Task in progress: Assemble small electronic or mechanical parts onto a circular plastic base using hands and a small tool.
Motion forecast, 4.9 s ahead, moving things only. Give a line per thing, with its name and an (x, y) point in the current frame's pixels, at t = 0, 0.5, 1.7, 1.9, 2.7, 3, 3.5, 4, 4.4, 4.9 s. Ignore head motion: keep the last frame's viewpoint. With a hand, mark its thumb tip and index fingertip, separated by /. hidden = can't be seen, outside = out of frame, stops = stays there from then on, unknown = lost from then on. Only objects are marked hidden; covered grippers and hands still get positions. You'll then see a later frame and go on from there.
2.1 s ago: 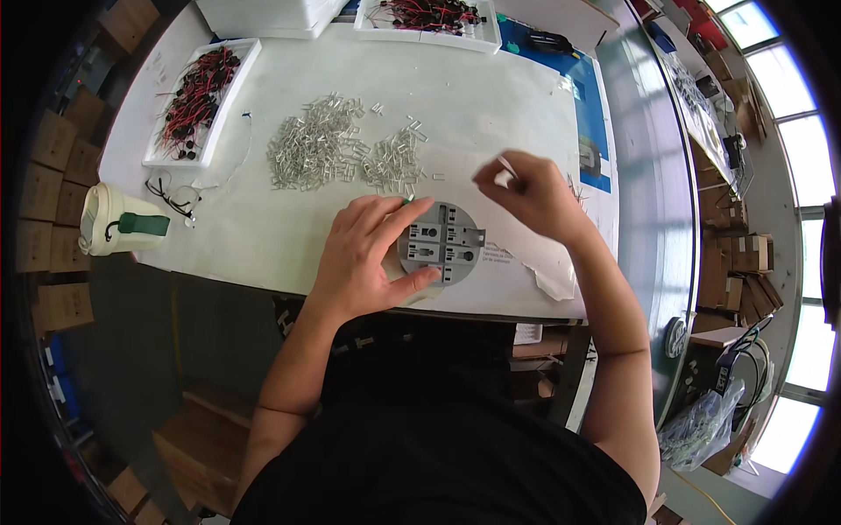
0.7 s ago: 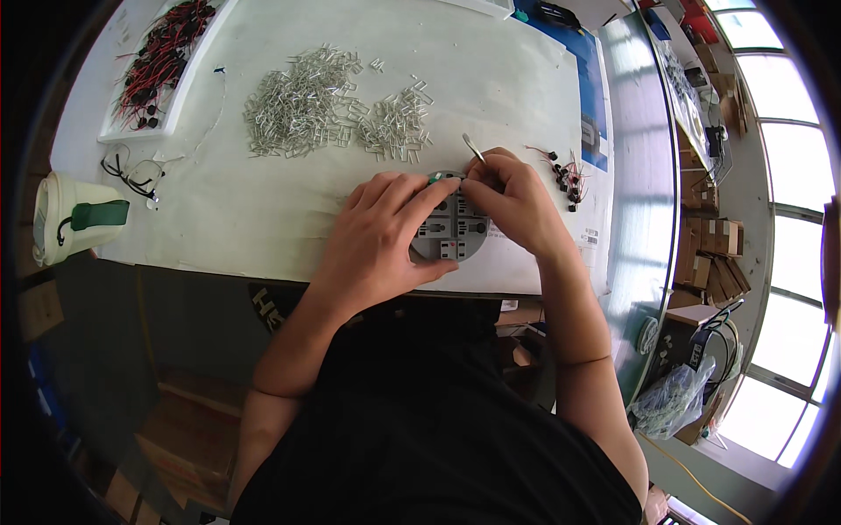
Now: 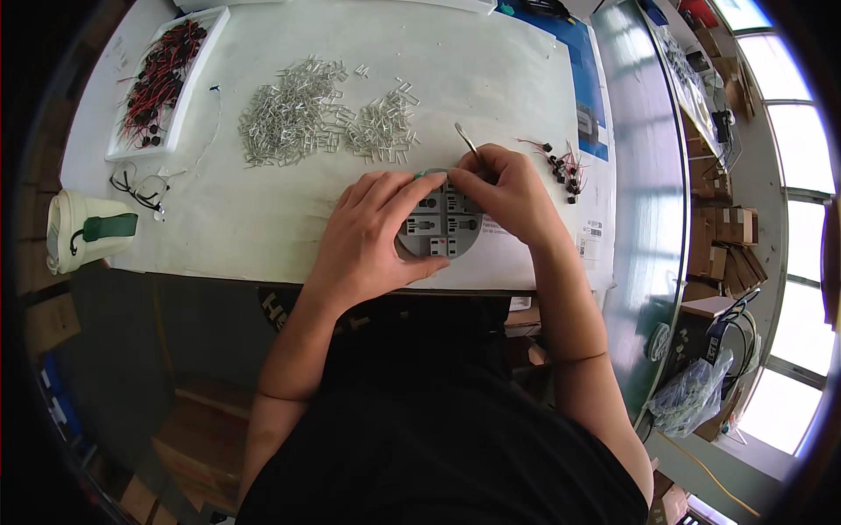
metal tweezers: (472, 147) (475, 145) (570, 130) (564, 127) (535, 203) (533, 201) (540, 203) (535, 210) (536, 207) (521, 221)
small green plastic block: (419, 177) (419, 177) (444, 190) (447, 188) stops
black component with red wires: hidden hidden (545, 147) (544, 143) (481, 209) (478, 212) (483, 209) (486, 218) (485, 213) (478, 223)
left hand: (434, 257)/(441, 177) (431, 260)/(437, 178) (448, 201)/(445, 178) (450, 202)/(450, 169) (465, 216)/(460, 209) (457, 216)/(455, 216) (469, 215)/(469, 214) (456, 217)/(450, 218) (466, 226)/(469, 202) (449, 224)/(442, 221)
right hand: (451, 176)/(462, 181) (452, 176)/(460, 178) (551, 138)/(554, 135) (548, 145)/(552, 141) (481, 222)/(478, 198) (479, 223)/(475, 201) (479, 225)/(481, 201) (483, 223)/(484, 208) (480, 223)/(484, 203) (476, 232)/(481, 213)

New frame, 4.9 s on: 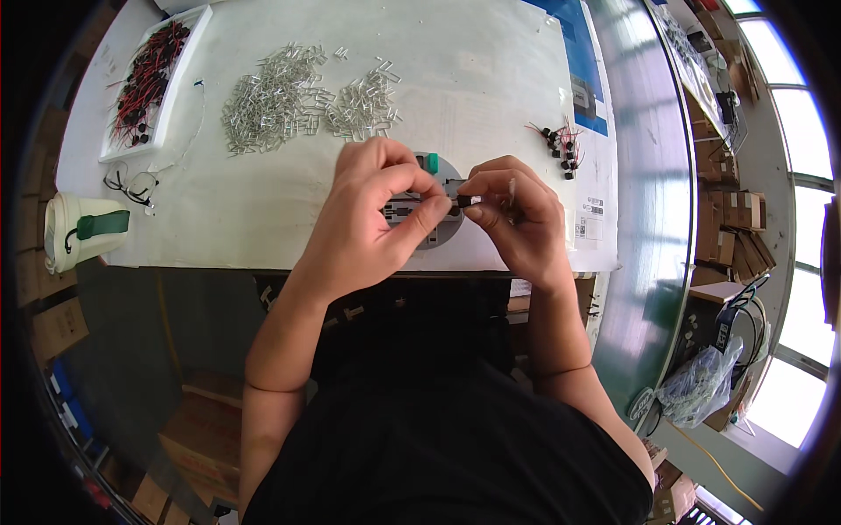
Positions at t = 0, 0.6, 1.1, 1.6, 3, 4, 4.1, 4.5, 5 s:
metal tweezers: (511, 197) (444, 211) (535, 185) hidden (413, 202) (409, 202) (410, 202) (408, 201) (400, 195)
small green plastic block: (431, 163) (434, 164) (432, 166) (446, 203) hidden hidden hidden hidden hidden
black component with red wires: (465, 201) (454, 206) (443, 212) hidden (391, 194) stops
left hand: (433, 202)/(425, 200) (433, 238)/(431, 177) (435, 242)/(434, 151) (441, 236)/(430, 147) (418, 251)/(390, 154) (424, 250)/(390, 153) stops
right hand: (464, 211)/(468, 190) (467, 217)/(466, 207) (507, 158)/(466, 203) (638, 159)/(571, 186) (430, 200)/(455, 213) (425, 200)/(448, 212) (424, 200)/(447, 212) (430, 201)/(442, 210) (425, 200)/(435, 208)

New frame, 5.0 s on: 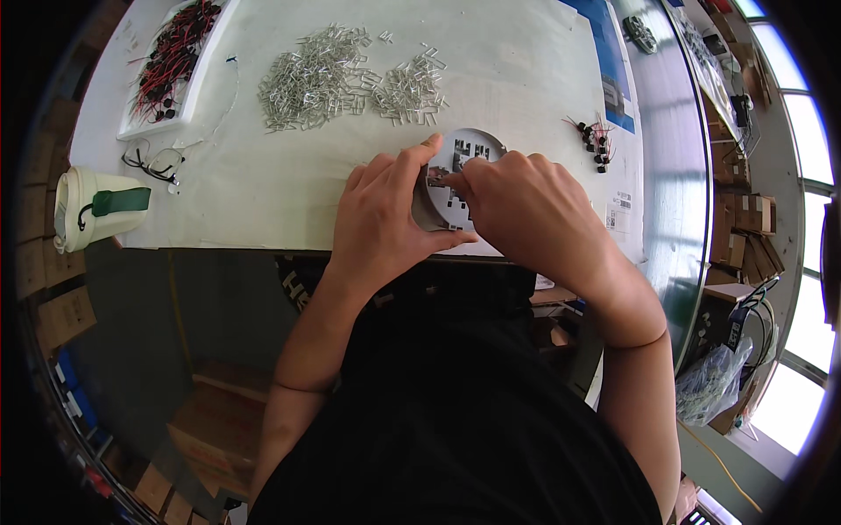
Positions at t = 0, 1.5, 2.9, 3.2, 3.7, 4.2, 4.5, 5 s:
round gray plastic base: (464, 180) (464, 229) (694, 210) (715, 226) (725, 235) (720, 258) stops
round gray plastic base: (640, 34) (640, 34) (640, 34) (640, 34) (640, 34) (715, 121) (737, 115) (432, 196)
metal tweezers: (445, 180) (601, 234) hidden hidden hidden hidden (675, 105) (601, 91)
small green plastic block: hidden (511, 204) (402, 182) (407, 188) (414, 196) (420, 203) (432, 206) hidden
black component with red wires: (436, 176) (414, 182) hidden hidden hidden hidden hidden hidden
left hand: (468, 236)/(438, 138) (445, 279)/(413, 137) (412, 185)/(426, 170) (415, 192)/(429, 184) (406, 201)/(418, 193) (427, 205)/(429, 190) (438, 213)/(441, 189) (438, 240)/(438, 149)
right hand: (471, 186)/(479, 195) (581, 264)/(552, 258) (581, 171)/(597, 158) (674, 201)/(688, 208) (687, 204)/(695, 202) (640, 96)/(642, 95) (652, 110)/(652, 112) (479, 175)/(478, 154)

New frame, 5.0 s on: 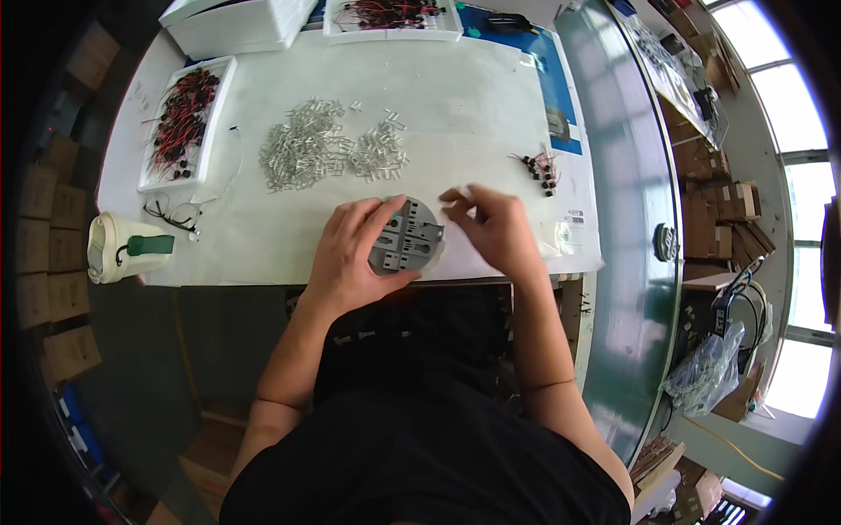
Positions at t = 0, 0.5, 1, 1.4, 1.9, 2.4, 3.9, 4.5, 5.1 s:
round gray plastic base: (402, 236) (400, 236) (402, 224) (403, 223) (403, 224) (404, 226) (409, 224) (417, 213) (416, 222)
metal tweezers: (546, 122) (429, 142) (472, 138) (470, 158) (432, 155) (436, 161) (438, 165) (470, 175) (435, 222)
left hand: (412, 271)/(402, 198) (418, 273)/(404, 205) (422, 261)/(409, 200) (417, 259)/(401, 190) (414, 260)/(401, 193) (416, 263)/(402, 190) (408, 206)/(405, 190) (429, 223)/(429, 183) (423, 266)/(402, 191)
right hand: (439, 215)/(437, 198) (421, 164)/(421, 154) (442, 152)/(448, 148) (440, 184)/(440, 178) (414, 189)/(426, 187) (413, 191)/(424, 191) (424, 171)/(427, 190) (471, 145)/(447, 163) (445, 218)/(456, 228)

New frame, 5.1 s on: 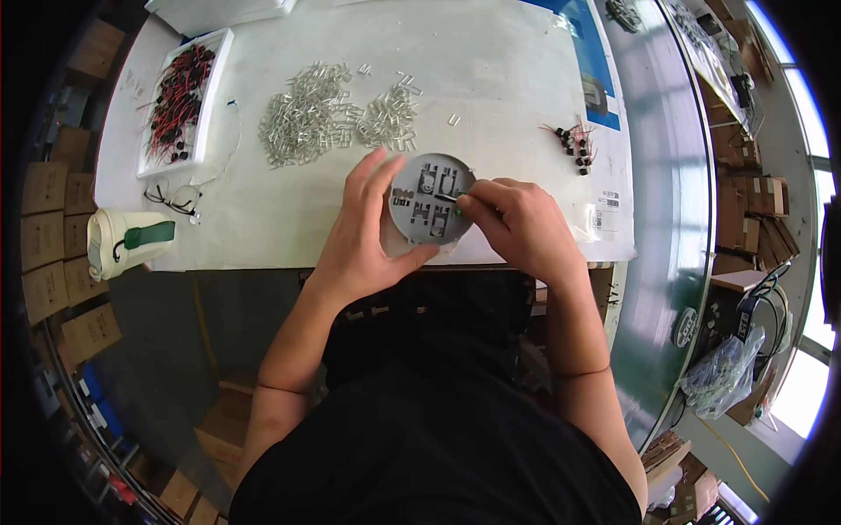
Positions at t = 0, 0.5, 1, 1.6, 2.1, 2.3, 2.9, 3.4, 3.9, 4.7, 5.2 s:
metal tweezers: (453, 198) (427, 203) (427, 205) (427, 203) (427, 201) (428, 202) (419, 203) (416, 197) (421, 202) (421, 200) (519, 147)
left hand: (439, 247)/(415, 164) (433, 247)/(403, 160) (438, 248)/(401, 160) (437, 247)/(402, 161) (438, 248)/(403, 161) (438, 247)/(403, 161) (440, 247)/(403, 162) (442, 248)/(404, 161) (443, 250)/(404, 163) (440, 248)/(405, 163) (398, 208)/(400, 179)
right hand: (465, 195)/(477, 206) (439, 203)/(466, 220) (438, 202)/(466, 217) (438, 200)/(463, 216) (441, 203)/(464, 215) (441, 202)/(463, 215) (430, 203)/(452, 218) (428, 201)/(450, 218) (440, 207)/(456, 220) (457, 217)/(459, 221) (444, 235)/(455, 194)

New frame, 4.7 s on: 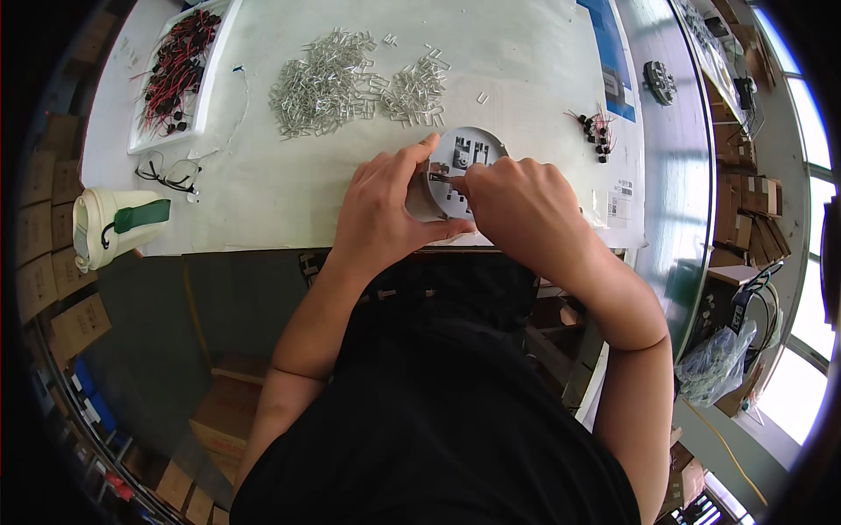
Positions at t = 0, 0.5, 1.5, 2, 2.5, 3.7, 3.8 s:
round gray plastic base: (467, 175) (464, 173) (713, 250) (713, 250) (699, 259) (491, 96) (491, 96)
round gray plastic base: (660, 83) (660, 83) (669, 113) (555, 124) (484, 165) (487, 186) (485, 186)
metal tweezers: (445, 179) (542, 131) (639, 93) hidden hidden (588, 124) (587, 124)
small green plastic block: hidden hidden hidden (409, 156) hidden (469, 146) (469, 147)
left hand: (463, 229)/(433, 139) (421, 185)/(426, 155) (376, 169)/(387, 153) (429, 191)/(428, 141) (463, 204)/(474, 135) (489, 218)/(487, 138) (489, 219)/(488, 139)
right hand: (483, 198)/(484, 202) (470, 215)/(485, 174) (635, 100)/(642, 95) (552, 166)/(544, 140) (684, 253)/(710, 274) (573, 141)/(585, 134) (575, 140)/(586, 134)

